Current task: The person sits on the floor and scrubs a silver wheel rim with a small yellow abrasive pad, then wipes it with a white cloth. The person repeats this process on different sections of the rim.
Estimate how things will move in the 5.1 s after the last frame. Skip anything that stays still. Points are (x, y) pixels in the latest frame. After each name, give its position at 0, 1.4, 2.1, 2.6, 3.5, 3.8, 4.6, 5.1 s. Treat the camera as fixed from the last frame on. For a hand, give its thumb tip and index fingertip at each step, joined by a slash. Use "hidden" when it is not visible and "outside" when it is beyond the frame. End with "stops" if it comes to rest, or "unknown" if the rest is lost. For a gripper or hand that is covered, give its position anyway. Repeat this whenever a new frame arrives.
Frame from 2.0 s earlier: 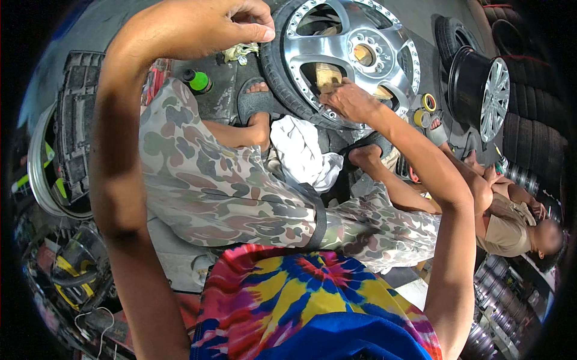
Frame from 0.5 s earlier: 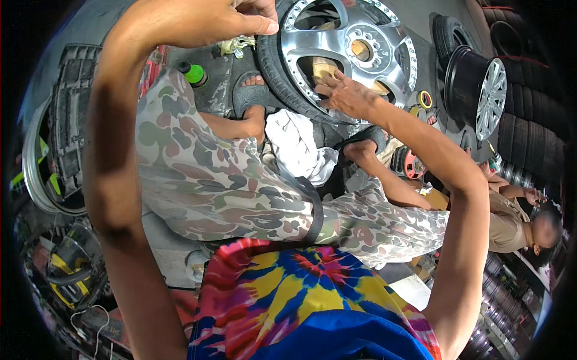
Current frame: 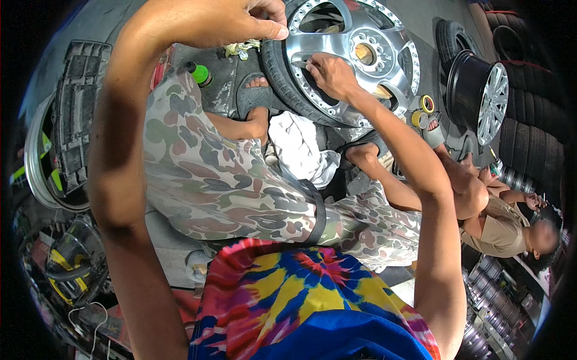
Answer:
small yellow and grey abrasive tool: (308, 62) (302, 58) (339, 43) (340, 44) (358, 61) (360, 64) (359, 78) (355, 94)
left hand: (284, 30)/(270, 29) (287, 35)/(274, 33) (297, 38)/(280, 35) (293, 42)/(281, 37) (291, 45)/(285, 38) (291, 46)/(285, 38) (302, 47)/(292, 38) (317, 46)/(297, 36)
right hand: (309, 67)/(312, 65) (304, 65)/(305, 59) (346, 48)/(347, 43) (346, 49)/(344, 44) (358, 65)/(361, 62) (358, 66)/(362, 64) (357, 80)/(362, 79) (354, 95)/(358, 95)

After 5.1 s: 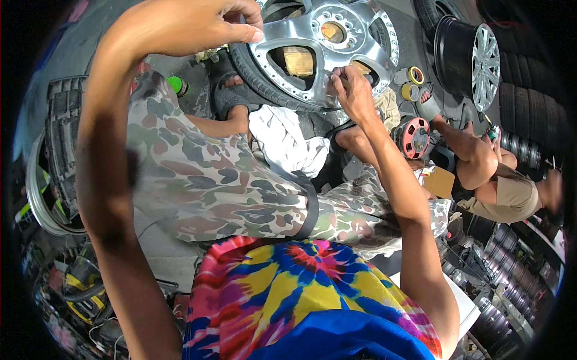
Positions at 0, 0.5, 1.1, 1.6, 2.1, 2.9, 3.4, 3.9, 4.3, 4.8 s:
small yellow and grey abrasive tool: (335, 76) (331, 89) (316, 106) (298, 112) (290, 112) (342, 102) (339, 103) (342, 104) (340, 107) (318, 111)
left hand: (263, 34)/(247, 29) (266, 39)/(257, 31) (256, 68)/(255, 58) (266, 83)/(268, 71) (268, 87)/(267, 71) (342, 108)/(341, 95) (428, 307)/(457, 284) (319, 214)/(329, 203) (276, 97)/(270, 92) (279, 44)/(273, 39)
right hand: (335, 78)/(339, 77) (330, 91)/(335, 90) (312, 106)/(316, 110) (300, 105)/(301, 110) (292, 103)/(295, 109) (340, 104)/(339, 105) (338, 106)/(339, 108) (341, 106)/(339, 107) (337, 107)/(335, 109) (320, 109)/(320, 111)

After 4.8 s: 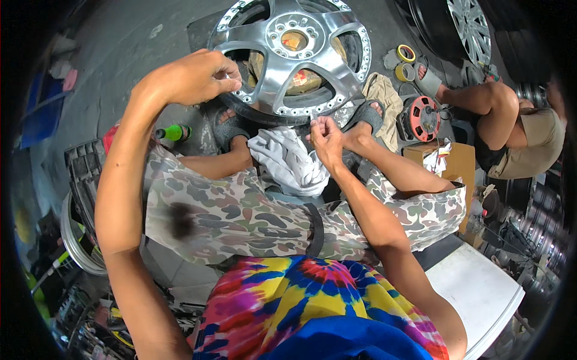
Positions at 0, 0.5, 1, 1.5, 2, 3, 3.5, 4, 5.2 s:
small yellow and grey abrasive tool: (313, 124) (304, 130) (302, 135) (289, 134) (276, 134) (312, 98) (303, 94) (296, 89) (267, 106)
left hand: (237, 84)/(232, 80) (240, 84)/(234, 80) (236, 87)/(232, 82) (236, 84)/(231, 79) (232, 99)/(232, 81) (290, 138)/(277, 126) (235, 130)/(225, 118) (217, 115)/(206, 105) (209, 117)/(201, 108)
right hand: (313, 121)/(315, 123) (305, 120)/(307, 123) (300, 120)/(301, 124) (295, 120)/(296, 125) (282, 119)/(283, 124) (311, 87)/(310, 85) (304, 83)/(301, 83) (295, 83)/(294, 84) (267, 108)/(270, 103)

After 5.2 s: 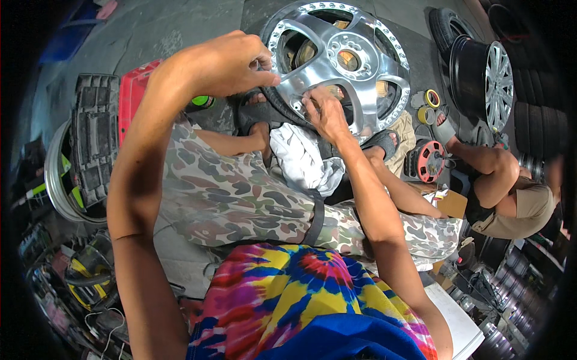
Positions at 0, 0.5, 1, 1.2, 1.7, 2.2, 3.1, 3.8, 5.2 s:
small yellow and grey abrasive tool: (306, 99) (304, 101) (308, 105) (313, 108) (316, 112) (319, 114) (330, 112) (351, 125) (334, 139)
left hand: (273, 78)/(263, 70) (269, 77)/(262, 63) (270, 79)/(261, 66) (270, 77)/(259, 65) (269, 75)/(258, 60) (270, 73)/(259, 63) (273, 80)/(262, 69) (340, 104)/(320, 103) (330, 54)/(309, 51)
right hand: (306, 101)/(308, 98) (305, 105)/(307, 101) (311, 109)/(309, 104) (316, 109)/(314, 105) (320, 113)/(318, 110) (327, 116)/(325, 114) (340, 121)/(336, 121) (356, 134)/(359, 135) (333, 140)/(332, 143)

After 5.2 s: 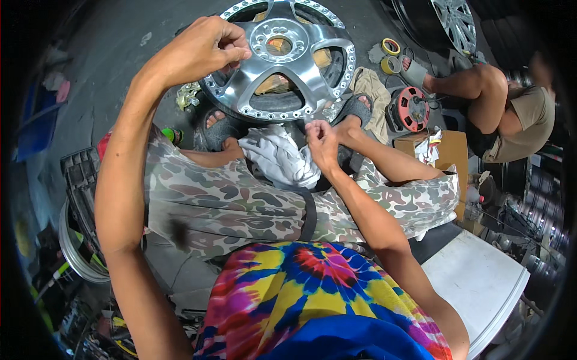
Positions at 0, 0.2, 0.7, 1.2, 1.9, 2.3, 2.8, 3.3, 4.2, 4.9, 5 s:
small yellow and grey abrasive tool: (308, 124) (306, 123) (313, 110) (301, 61) (293, 58) (295, 60) (290, 57) (323, 89) (330, 117) (284, 122) (291, 104)
left hand: (252, 51)/(234, 57) (249, 52)/(232, 57) (235, 61)/(221, 67) (224, 72)/(214, 75) (223, 73)/(216, 74) (223, 74)/(215, 76) (224, 74)/(216, 76) (226, 73)/(217, 74) (240, 68)/(229, 69) (248, 86)/(240, 87) (237, 70)/(239, 70)
right hand: (307, 126)/(308, 129) (303, 125)/(304, 129) (312, 103)/(311, 103) (302, 64)/(306, 57) (294, 60)/(296, 54) (296, 62)/(299, 57) (293, 62)/(297, 57) (323, 89)/(325, 82) (324, 115)/(330, 115) (279, 108)/(280, 104) (289, 95)/(292, 94)

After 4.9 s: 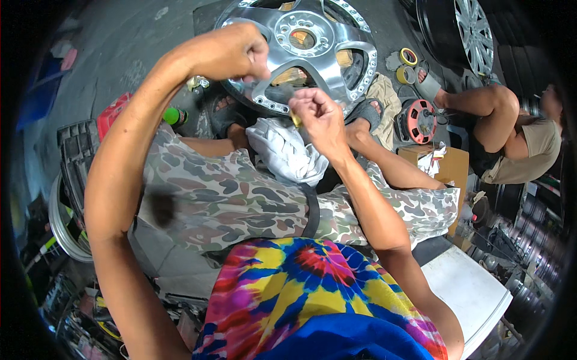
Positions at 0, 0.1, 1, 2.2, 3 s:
small yellow and grey abrasive tool: (296, 117) (304, 98) (296, 82) (278, 84) (346, 65)
left hand: (265, 75)/(257, 75) (257, 57)/(259, 57) (249, 61)/(252, 48) (240, 63)/(239, 53) (261, 105)/(254, 91)
right hand: (293, 102)/(294, 98) (303, 89)/(305, 89) (298, 73)/(302, 74) (276, 89)/(278, 84) (346, 62)/(346, 62)

